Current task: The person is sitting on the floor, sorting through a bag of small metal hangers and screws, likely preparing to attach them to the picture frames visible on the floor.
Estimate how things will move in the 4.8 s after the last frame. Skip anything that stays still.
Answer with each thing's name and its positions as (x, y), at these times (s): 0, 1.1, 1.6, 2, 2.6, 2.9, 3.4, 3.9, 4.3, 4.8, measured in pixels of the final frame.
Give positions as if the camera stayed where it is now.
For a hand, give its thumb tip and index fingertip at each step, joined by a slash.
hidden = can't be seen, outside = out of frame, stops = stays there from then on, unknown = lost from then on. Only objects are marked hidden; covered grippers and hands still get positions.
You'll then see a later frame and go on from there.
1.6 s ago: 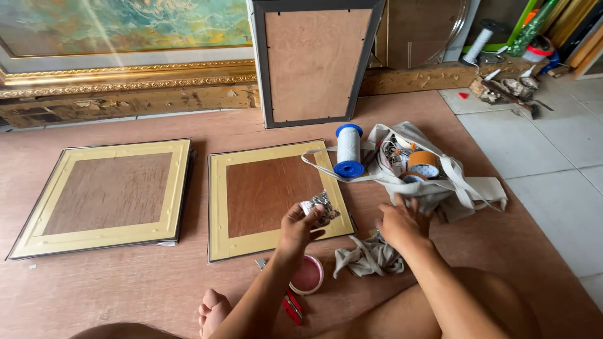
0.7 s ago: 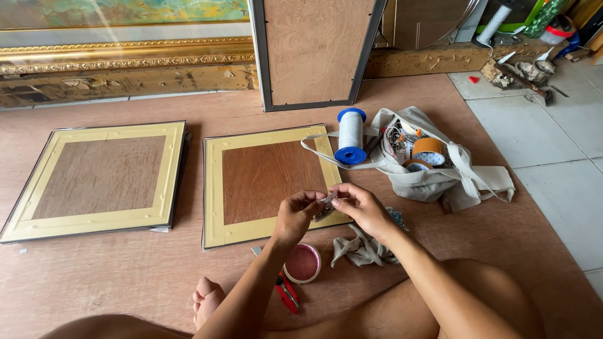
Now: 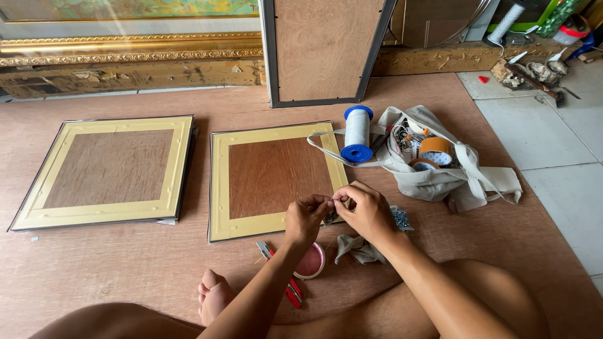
clear bag of silver metal hangers: (332, 213) (335, 205) (334, 202) (334, 207) (330, 207) (331, 208) (331, 209) (335, 205) (306, 200) (320, 200)
left hand: (334, 203)/(333, 202) (330, 201)/(334, 197) (327, 203)/(326, 204) (331, 207)/(329, 205) (328, 204)/(326, 201) (332, 203)/(332, 200) (331, 200)/(334, 198) (332, 203)/(334, 203) (298, 195)/(298, 195) (319, 195)/(321, 192)
right hand: (336, 200)/(337, 199) (339, 199)/(338, 185) (337, 209)/(333, 198) (336, 210)/(336, 202) (333, 213)/(344, 207) (338, 197)/(351, 199) (340, 196)/(349, 203) (338, 204)/(356, 206) (345, 207)/(358, 201) (382, 178)/(385, 184)

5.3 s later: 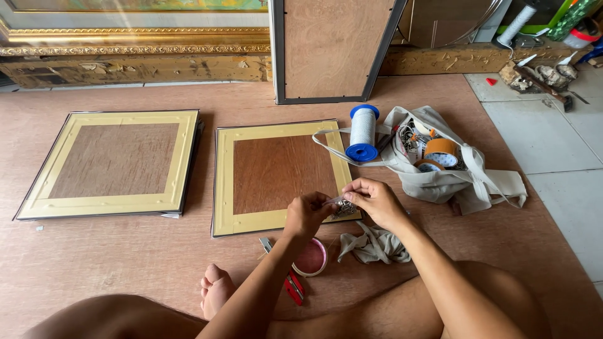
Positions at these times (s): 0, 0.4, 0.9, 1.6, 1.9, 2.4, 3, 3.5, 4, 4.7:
left hand: (337, 207)/(334, 203) (334, 200)/(334, 195) (327, 208)/(329, 190) (328, 208)/(333, 194) (331, 210)/(336, 200) (322, 207)/(321, 186) (329, 212)/(332, 190) (328, 211)/(332, 191) (329, 212)/(332, 200) (333, 208)/(333, 208)
right hand: (345, 193)/(342, 188) (337, 202)/(339, 201) (332, 205)/(343, 202) (334, 208)/(345, 202) (336, 209)/(346, 205) (339, 203)/(348, 197) (337, 205)/(345, 200) (332, 208)/(342, 200) (340, 204)/(347, 197) (341, 204)/(352, 195)

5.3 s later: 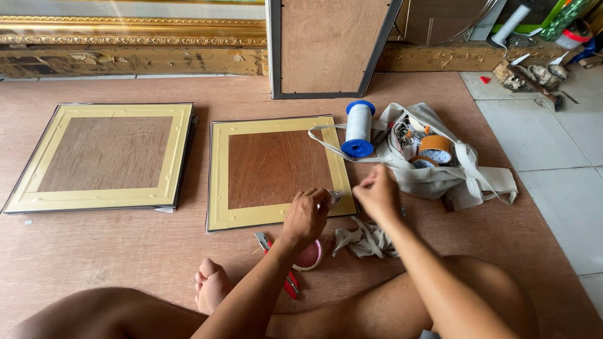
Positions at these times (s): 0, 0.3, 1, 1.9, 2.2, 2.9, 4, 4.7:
clear bag of silver metal hangers: (334, 197) (325, 195) (327, 195) (335, 198) (336, 204) (375, 175) (406, 206) (402, 202)
left hand: (328, 204)/(329, 205) (313, 190)/(314, 192) (330, 197)/(320, 188) (334, 203)/(322, 184) (356, 225)/(343, 185) (377, 172)/(342, 147) (383, 227)/(382, 215) (382, 209)/(386, 206)
right hand: (360, 189)/(368, 181) (338, 211)/(335, 207) (334, 181)/(329, 190) (343, 194)/(347, 194) (336, 184)/(339, 200) (368, 189)/(365, 172) (412, 219)/(408, 197) (410, 210)/(405, 193)

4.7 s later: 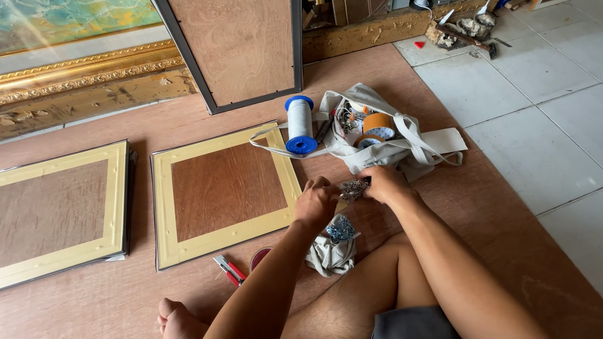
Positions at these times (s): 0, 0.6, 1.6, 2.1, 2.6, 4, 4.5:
clear bag of bluish screws: (340, 229) (340, 229) (240, 229) (256, 215) (251, 223) (244, 208) (250, 215)
left hand: (337, 201)/(340, 196) (338, 205)/(332, 205) (251, 213)/(252, 214) (263, 198)/(264, 200) (260, 201)/(269, 210) (264, 209)/(265, 211) (272, 219)/(274, 217)
right hand: (366, 193)/(359, 178) (367, 193)/(365, 180) (258, 210)/(255, 207) (272, 203)/(269, 208) (264, 212)/(260, 204) (270, 205)/(269, 193) (277, 211)/(284, 199)

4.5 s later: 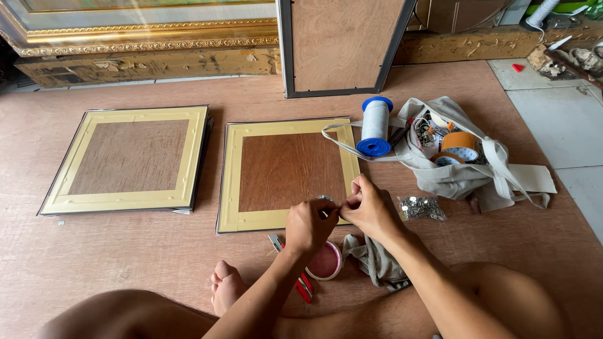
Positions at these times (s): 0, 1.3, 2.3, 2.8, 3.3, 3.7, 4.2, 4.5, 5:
clear bag of bluish screws: (325, 204) (324, 190) (329, 195) (330, 202) (329, 203) (326, 198) (329, 201) (329, 205) (336, 210)
left hand: (337, 214)/(338, 212) (321, 192)/(322, 197) (325, 201)/(319, 205) (335, 211)/(331, 205) (330, 208)/(327, 206) (321, 203)/(324, 209) (323, 204)/(327, 212) (324, 206)/(325, 215) (331, 210)/(329, 220)
right hand: (343, 207)/(353, 197) (395, 194)/(388, 191) (340, 189)/(339, 193) (338, 190)/(337, 199) (338, 193)/(337, 192) (327, 203)/(333, 196) (331, 209)/(340, 205) (334, 209)/(343, 205) (329, 214)/(341, 206)

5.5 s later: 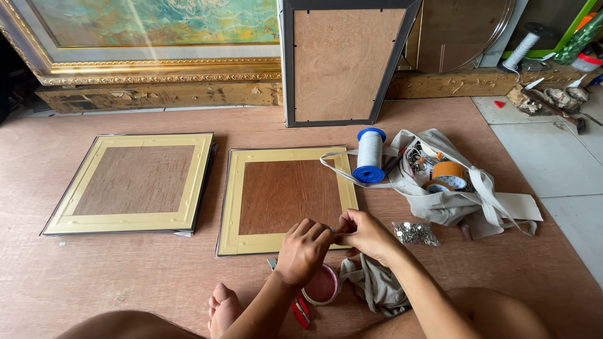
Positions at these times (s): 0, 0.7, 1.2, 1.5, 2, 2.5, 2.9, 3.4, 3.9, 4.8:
clear bag of bluish screws: (334, 232) (332, 229) (306, 212) (322, 221) (329, 226) (322, 244) (324, 246) (331, 229) (330, 227) (393, 203)
left hand: (327, 234)/(327, 241) (325, 226)/(325, 233) (308, 215)/(301, 215) (329, 227)/(314, 214) (318, 222)/(314, 223) (331, 218)/(322, 233) (331, 219)/(326, 235) (321, 223)/(306, 219) (321, 225)/(315, 216) (338, 256)/(336, 240)
right hand: (333, 239)/(342, 232) (335, 232)/(349, 224) (347, 246)/(355, 256) (326, 231)/(327, 209) (330, 229)/(334, 218) (315, 221)/(317, 228) (319, 235)/(323, 237) (340, 225)/(348, 216) (333, 231)/(336, 216) (402, 206)/(397, 195)

